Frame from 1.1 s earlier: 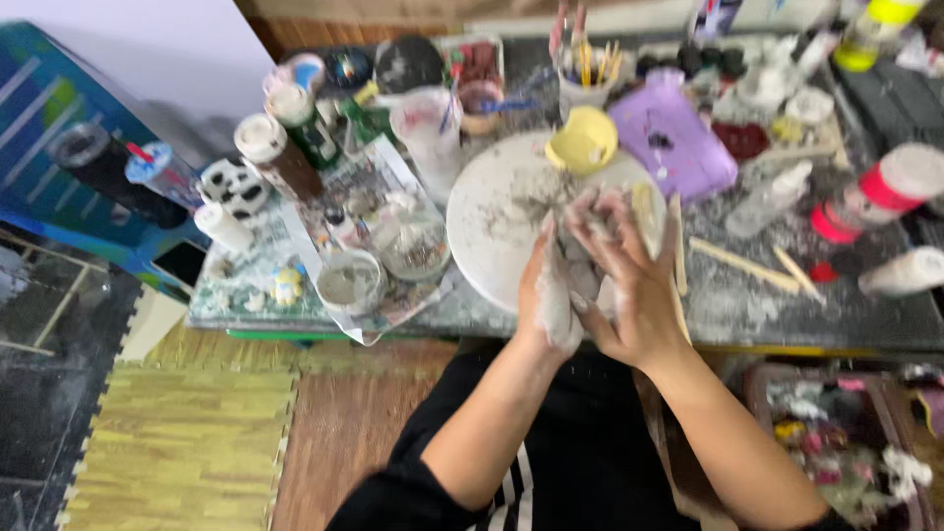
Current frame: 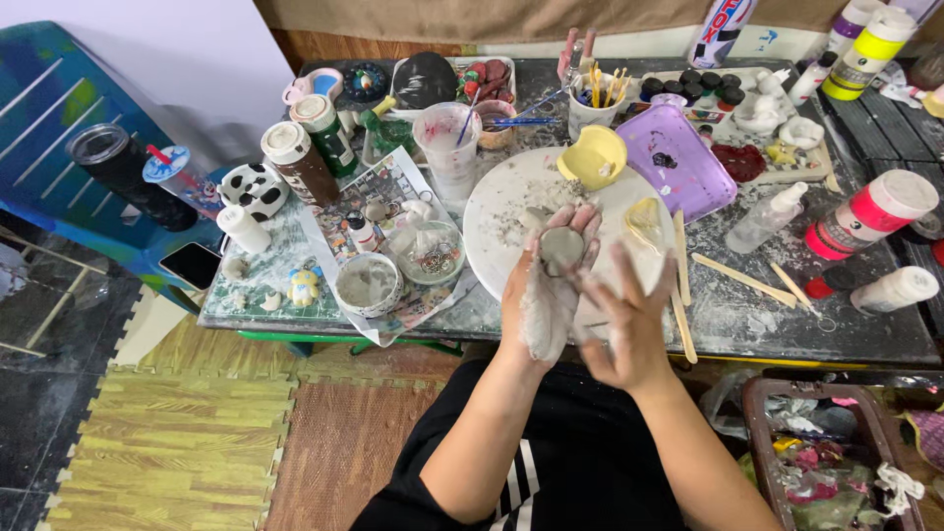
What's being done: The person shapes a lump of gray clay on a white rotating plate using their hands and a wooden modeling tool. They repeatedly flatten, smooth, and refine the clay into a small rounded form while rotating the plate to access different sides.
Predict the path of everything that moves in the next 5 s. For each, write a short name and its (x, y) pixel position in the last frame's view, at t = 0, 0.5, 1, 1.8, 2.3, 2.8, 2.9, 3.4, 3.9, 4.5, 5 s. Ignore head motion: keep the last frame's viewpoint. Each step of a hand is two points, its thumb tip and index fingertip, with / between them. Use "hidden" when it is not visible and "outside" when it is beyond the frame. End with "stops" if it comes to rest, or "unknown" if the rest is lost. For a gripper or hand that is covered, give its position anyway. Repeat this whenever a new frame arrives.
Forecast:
small rounded gray clay piece: (561, 249) (556, 255) (548, 255) (536, 261) (526, 266) (502, 252) (501, 260) (493, 259) (535, 262) (548, 267) (540, 257)
yellow sponge: (643, 221) (643, 221) (643, 221) (643, 221) (643, 221) (643, 221) (643, 221) (643, 221) (643, 221) (643, 221) (666, 230)
left hand: (532, 236)/(572, 209) (522, 241)/(563, 212) (518, 246)/(555, 216) (507, 254)/(545, 228) (495, 253)/(530, 227) (473, 251)/(498, 225) (475, 251)/(501, 226) (468, 251)/(492, 223) (508, 256)/(542, 227) (521, 254)/(555, 230) (517, 246)/(546, 222)
right hand: (574, 323)/(586, 269) (572, 345)/(580, 274) (563, 338)/(573, 276) (551, 348)/(559, 284) (571, 340)/(579, 285) (441, 177)/(437, 127) (425, 164)/(424, 120) (498, 179)/(496, 140) (545, 345)/(548, 291) (569, 349)/(562, 294) (675, 232)/(676, 223)

